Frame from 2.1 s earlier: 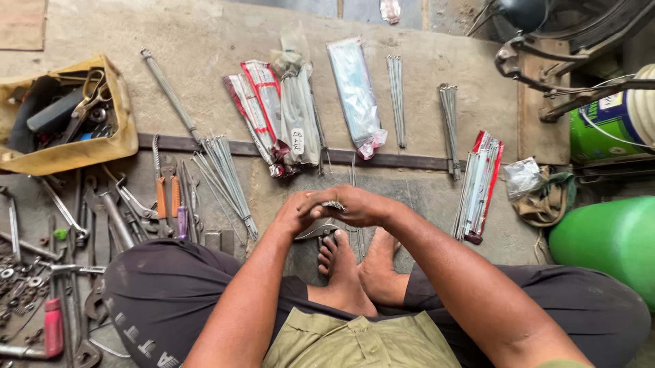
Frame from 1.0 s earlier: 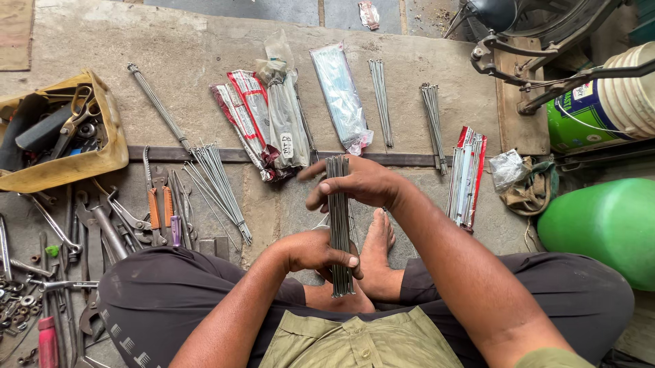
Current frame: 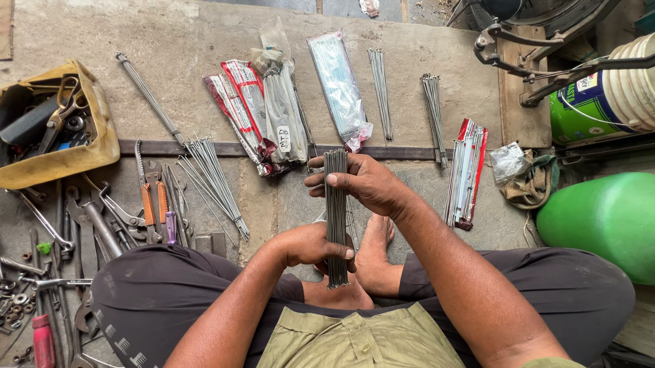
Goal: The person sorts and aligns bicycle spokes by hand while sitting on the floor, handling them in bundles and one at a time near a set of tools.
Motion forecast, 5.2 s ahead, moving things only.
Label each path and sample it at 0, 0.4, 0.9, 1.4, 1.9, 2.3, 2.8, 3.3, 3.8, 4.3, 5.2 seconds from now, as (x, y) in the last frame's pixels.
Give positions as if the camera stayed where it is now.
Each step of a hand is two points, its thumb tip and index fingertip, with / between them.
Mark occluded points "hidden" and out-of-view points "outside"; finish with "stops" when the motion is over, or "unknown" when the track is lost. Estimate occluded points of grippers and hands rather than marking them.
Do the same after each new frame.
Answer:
bundle of steel bicycle spokes: (336, 218) (336, 219) (336, 218) (332, 217) (326, 190) (316, 190) (316, 192) (313, 194) (308, 202) (310, 202) (309, 207)
left hand: (351, 255)/(352, 259) (353, 252)/(356, 258) (352, 253)/(355, 259) (350, 244)/(354, 253) (326, 215)/(320, 219) (306, 203)/(305, 206) (311, 198)/(310, 203) (310, 194)/(311, 190) (312, 198)/(309, 195) (304, 197)/(308, 188) (302, 204)/(301, 192)
right hand: (330, 179)/(314, 163) (326, 175)/(322, 154) (331, 177)/(329, 145) (333, 170)/(332, 156) (311, 189)/(333, 182) (315, 179)/(332, 179) (316, 178)/(342, 173) (298, 184)/(296, 185) (294, 195)/(290, 191) (296, 207)/(286, 198) (297, 215)/(289, 208)

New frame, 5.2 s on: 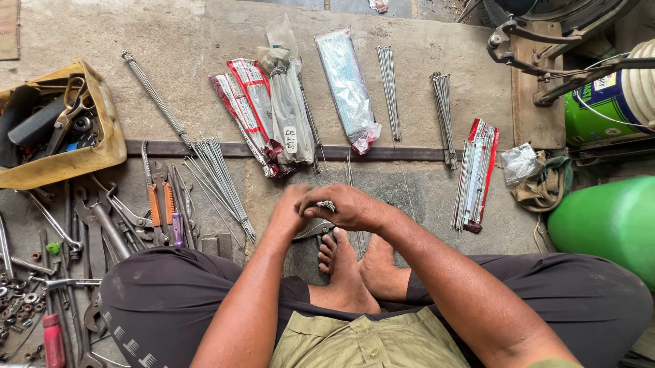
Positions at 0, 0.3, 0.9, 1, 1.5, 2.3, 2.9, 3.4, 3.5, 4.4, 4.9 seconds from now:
bundle of steel bicycle spokes: (318, 208) (318, 218) (330, 197) (335, 197) (325, 204) (326, 205) (324, 207) (325, 210) (325, 206) (357, 211) (350, 214)
left hand: (310, 203)/(309, 190) (313, 181)/(317, 197) (337, 196)/(335, 185) (336, 203)/(340, 185) (324, 203)/(328, 193) (323, 204)/(324, 193) (319, 203)/(318, 198) (324, 205)/(324, 196) (323, 210)/(329, 197) (356, 216)/(368, 226) (353, 216)/(363, 220)
right hand: (307, 217)/(299, 209) (322, 264)/(317, 258) (337, 210)/(333, 162) (323, 216)/(312, 189) (308, 211)/(306, 204) (308, 213)/(303, 205) (305, 215)/(302, 210) (309, 226)/(302, 221) (308, 220)/(301, 216) (342, 153)/(338, 171) (350, 187)/(339, 186)

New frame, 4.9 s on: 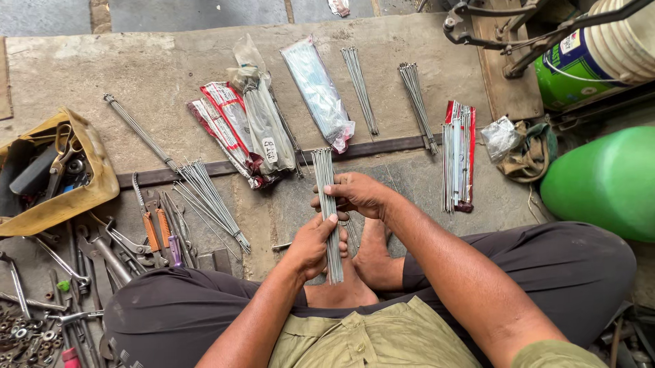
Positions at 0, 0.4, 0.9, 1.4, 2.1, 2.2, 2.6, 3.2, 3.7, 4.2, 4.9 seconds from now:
bundle of steel bicycle spokes: (330, 215) (327, 206) (329, 207) (326, 202) (329, 201) (330, 200) (334, 200) (340, 204) (340, 204) (344, 204) (345, 200)
left hand: (333, 216)/(343, 218) (333, 217)/(336, 220) (335, 214)/(344, 219) (328, 210)/(340, 208) (328, 208)/(344, 208) (328, 208)/(344, 208) (333, 208)/(345, 213) (339, 209)/(351, 214) (339, 210)/(354, 215) (343, 212)/(354, 218) (346, 211)/(352, 220)
right hand: (324, 188)/(317, 189) (325, 188)/(315, 185) (324, 172)/(316, 173) (328, 171)/(325, 164) (332, 164)/(329, 160) (333, 163)/(331, 159) (334, 156)/(335, 153) (339, 156)/(342, 155) (338, 155)/(343, 145) (353, 152)/(354, 140) (353, 148)/(360, 143)

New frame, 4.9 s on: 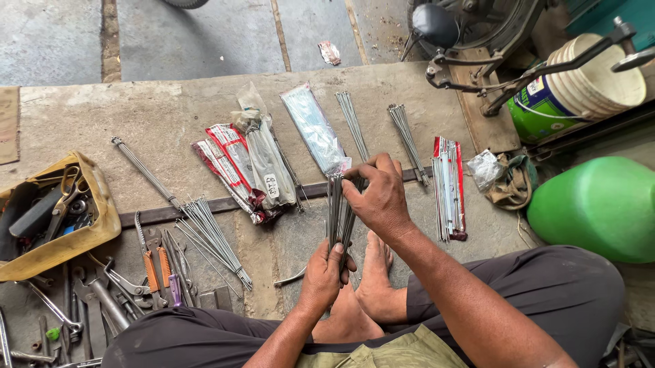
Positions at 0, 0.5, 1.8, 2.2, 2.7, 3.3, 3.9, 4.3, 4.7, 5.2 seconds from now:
bundle of steel bicycle spokes: (339, 233) (341, 237) (313, 242) (313, 238) (310, 240) (312, 238) (297, 249) (300, 251) stops
single steel bicycle spoke: hidden hidden (429, 154) (394, 205) (400, 216) (394, 210) stops
left hand: (340, 244)/(346, 252) (343, 248)/(349, 255) (319, 242)/(319, 252) (317, 246)/(318, 258) (315, 242)/(317, 253) (318, 241)/(321, 251) (313, 253)/(315, 245) (307, 244)/(308, 230) (306, 242)/(303, 235) (306, 247)/(303, 243)
right hand: (344, 185)/(350, 180) (349, 184)/(354, 181) (420, 158)/(418, 154) (382, 205)/(383, 202) (393, 218)/(399, 218) (403, 201)/(410, 203) (279, 245)/(293, 251) (278, 261)/(281, 252) (276, 263)/(274, 258) (276, 269)/(272, 265)

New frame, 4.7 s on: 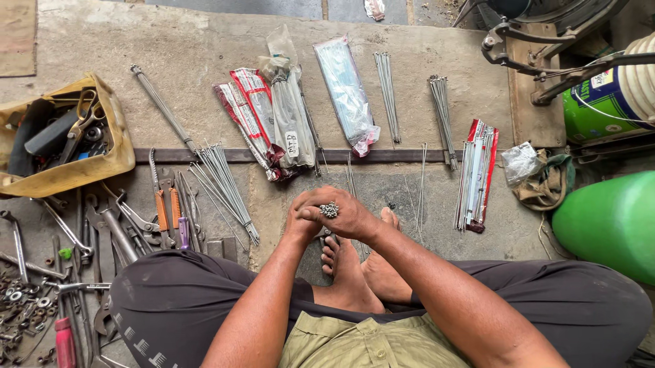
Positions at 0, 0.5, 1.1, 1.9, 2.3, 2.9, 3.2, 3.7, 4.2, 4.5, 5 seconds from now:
bundle of steel bicycle spokes: (322, 214) (324, 215) (321, 210) (327, 198) stops
right hand: (303, 216)/(300, 212) (303, 222)/(298, 218) (300, 217)/(291, 213) (339, 209)/(346, 180) (342, 212)/(328, 193) (340, 202)/(330, 182) (345, 205)/(333, 191) (341, 204)/(337, 191) (342, 207)/(329, 196) (348, 203)/(334, 188) (345, 199)/(335, 187)

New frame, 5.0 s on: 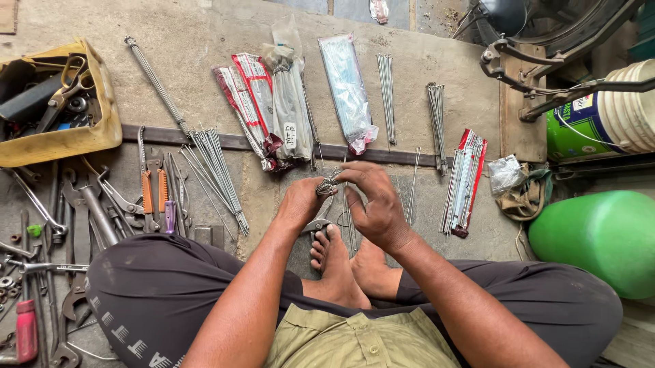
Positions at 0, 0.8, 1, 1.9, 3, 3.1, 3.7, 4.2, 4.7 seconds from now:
left hand: (332, 190)/(324, 188) (337, 191)/(329, 188) (335, 189)/(327, 186) (333, 190)/(325, 188) (324, 190)/(327, 187) (323, 191)/(328, 186) (327, 191)/(334, 178) (327, 190)/(331, 180) (330, 192)/(328, 184)
right hand: (347, 191)/(339, 178) (343, 188)/(340, 181) (344, 188)/(343, 174) (342, 188)/(338, 174) (326, 202)/(334, 164) (323, 201)/(333, 163) (320, 187)/(320, 182) (321, 190)/(319, 182) (327, 190)/(323, 181)

